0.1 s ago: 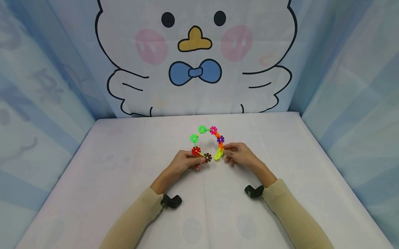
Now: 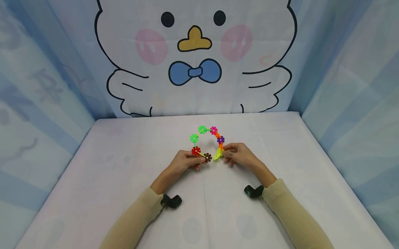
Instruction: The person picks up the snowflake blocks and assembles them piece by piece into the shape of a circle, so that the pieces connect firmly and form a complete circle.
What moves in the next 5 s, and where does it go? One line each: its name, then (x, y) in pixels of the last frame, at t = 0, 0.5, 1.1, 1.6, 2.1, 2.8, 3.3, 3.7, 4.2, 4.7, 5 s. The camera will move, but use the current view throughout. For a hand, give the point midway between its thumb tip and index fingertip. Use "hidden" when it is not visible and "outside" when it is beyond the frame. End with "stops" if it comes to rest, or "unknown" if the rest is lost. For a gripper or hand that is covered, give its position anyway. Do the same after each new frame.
ring of colorful snowflake blocks: (208, 144) (207, 143) (208, 143) (208, 143) (209, 143) (210, 144) (210, 145) (210, 145) (206, 145) (204, 150) (205, 152)
left hand: (206, 160) (206, 160) (206, 159) (205, 158) (205, 159) (205, 161) (204, 161) (204, 160) (202, 159) (193, 159) (193, 161)
right hand: (223, 151) (221, 150) (221, 152) (221, 154) (222, 155) (222, 157) (221, 158) stops

